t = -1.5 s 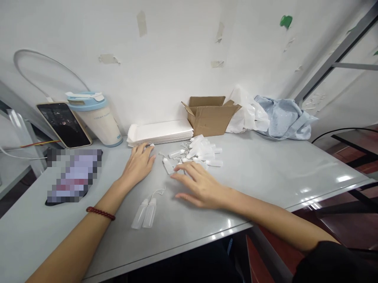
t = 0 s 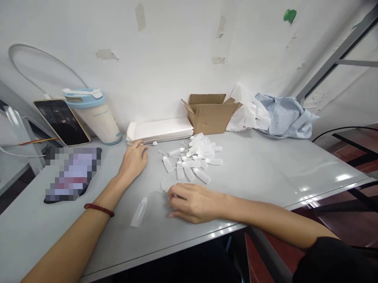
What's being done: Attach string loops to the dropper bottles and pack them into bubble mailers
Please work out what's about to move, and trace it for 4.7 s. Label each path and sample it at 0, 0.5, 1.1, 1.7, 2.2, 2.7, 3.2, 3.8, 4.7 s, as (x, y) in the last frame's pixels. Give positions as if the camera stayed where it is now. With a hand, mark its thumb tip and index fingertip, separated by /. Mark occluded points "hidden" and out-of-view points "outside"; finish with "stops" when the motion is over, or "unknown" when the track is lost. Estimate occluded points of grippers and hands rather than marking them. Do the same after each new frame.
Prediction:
translucent dropper bottle: (169, 197) (172, 191) (174, 185) (179, 167) (182, 169) (182, 169) (181, 167) (181, 168) (184, 167)
left hand: (145, 151)/(149, 149) (143, 150)/(147, 145) (148, 151)/(151, 150) (174, 164)/(175, 161) (174, 167)/(173, 164) (175, 166)/(173, 167) (177, 161)/(175, 170) (178, 167)/(181, 169) (180, 168)/(180, 169)
right hand: (169, 218)/(174, 209) (173, 204)/(175, 192) (176, 193)/(170, 188) (186, 175)/(175, 173) (192, 178)/(178, 177) (192, 179)/(180, 178) (191, 175)/(178, 178) (187, 168)/(183, 173) (188, 163)/(188, 169)

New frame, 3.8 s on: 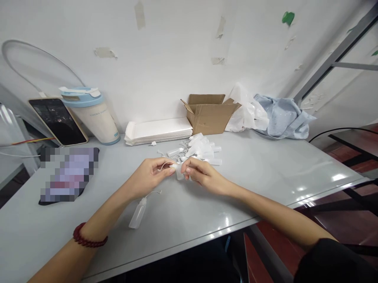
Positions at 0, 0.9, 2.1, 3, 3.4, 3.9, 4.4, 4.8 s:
translucent dropper bottle: (180, 168) (183, 168) (186, 168) (191, 157) (187, 164) hidden hidden hidden
translucent dropper bottle: (138, 214) (138, 214) (138, 214) (138, 214) (138, 214) (136, 217) (160, 187) (177, 161)
small white needle cap: (154, 143) (154, 143) (154, 143) (154, 143) (156, 144) (156, 147) (156, 152) (157, 157)
left hand: (178, 167)/(181, 169) (179, 168)/(179, 169) (180, 167)/(172, 181) (152, 150)/(156, 145) (153, 153)/(159, 146) (153, 154)/(161, 146) (154, 152)/(158, 155) (166, 155)/(157, 154)
right hand: (187, 168)/(182, 174) (188, 164)/(188, 170) (184, 174)/(179, 167) (191, 160)/(188, 155) (187, 165)/(183, 161) (129, 244)/(128, 210) (159, 194)/(155, 190) (178, 170)/(169, 169)

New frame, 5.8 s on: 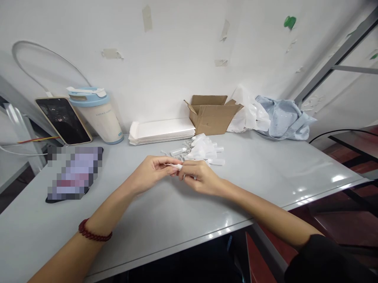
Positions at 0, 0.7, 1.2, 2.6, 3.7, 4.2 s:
translucent dropper bottle: (181, 167) (183, 168) (188, 171) (182, 159) (183, 163) (185, 163)
small white needle cap: (178, 167) (179, 168) (180, 169) (174, 159) hidden (180, 164)
left hand: (179, 169)/(183, 164) (183, 169)/(186, 166) (186, 173)/(186, 174) (179, 161)/(176, 167) (181, 163)/(177, 177) (177, 168)/(179, 173)
right hand: (186, 175)/(182, 184) (190, 175)/(190, 169) (188, 175)/(180, 162) (185, 150)/(195, 170) (185, 158)/(183, 167) (183, 156)/(191, 169)

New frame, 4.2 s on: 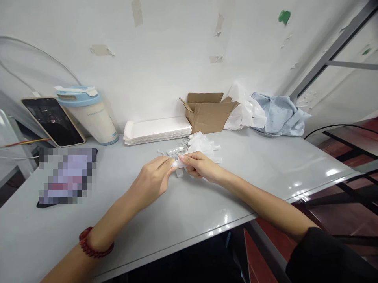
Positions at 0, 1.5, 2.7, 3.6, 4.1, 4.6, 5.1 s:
translucent dropper bottle: (181, 163) (179, 162) (184, 159) (180, 162) (162, 148) (161, 152) (163, 155)
small white needle cap: (175, 164) hidden (177, 161) (177, 163) (154, 148) (156, 156) (161, 160)
left hand: (173, 167)/(175, 173) (177, 161)/(171, 179) (175, 161)/(174, 167) (178, 165)/(174, 174) (150, 147)/(150, 152) (150, 159)/(150, 165) (159, 164)/(157, 171)
right hand: (179, 155)/(187, 168) (178, 158)/(183, 170) (184, 148)/(193, 161) (182, 156)/(191, 167) (174, 171)/(171, 151) (167, 191)/(162, 169) (166, 187)/(166, 169)

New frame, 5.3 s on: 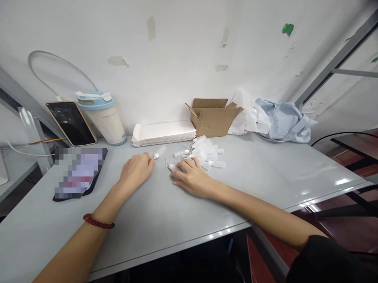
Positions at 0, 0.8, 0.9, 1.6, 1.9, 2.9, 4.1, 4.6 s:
translucent dropper bottle: (161, 152) (170, 152) stops
translucent dropper bottle: (175, 169) (186, 160) (186, 160) (188, 157) (187, 159) (187, 159) (185, 163) (175, 160)
small white needle cap: (157, 156) hidden hidden hidden hidden hidden (164, 154) (164, 154)
left hand: (150, 160)/(150, 166) (169, 160)/(170, 158) (171, 161)/(170, 159) (174, 162)/(173, 166) (175, 161)/(175, 166) (177, 161)/(175, 168) (179, 166)/(177, 173) (169, 168)/(165, 174)
right hand: (174, 182)/(173, 176) (184, 164)/(182, 158) (184, 163)/(183, 158) (187, 154)/(186, 156) (187, 155)/(186, 158) (187, 155)/(186, 159) (184, 160)/(183, 163) (181, 173)/(181, 157)

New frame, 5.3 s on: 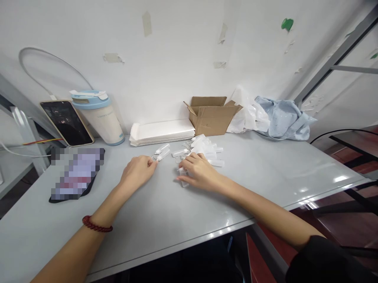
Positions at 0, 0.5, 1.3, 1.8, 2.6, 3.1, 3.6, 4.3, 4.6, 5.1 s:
translucent dropper bottle: (184, 178) (182, 178) (183, 172) (185, 169) (185, 168) (186, 165) (186, 166) stops
left hand: (158, 162)/(149, 172) (160, 161)/(149, 172) (171, 153)/(177, 162) (173, 157)/(172, 160) (174, 159)/(172, 160) (171, 156)/(172, 156) (173, 157)/(175, 160) (176, 161)/(176, 165) (177, 163)/(176, 167) (179, 165)/(178, 170)
right hand: (177, 179)/(180, 170) (176, 188)/(177, 173) (179, 174)/(180, 173) (180, 168)/(186, 173) (182, 167)/(189, 173) (183, 164)/(189, 172) (182, 166)/(190, 172) (182, 167)/(190, 173) stops

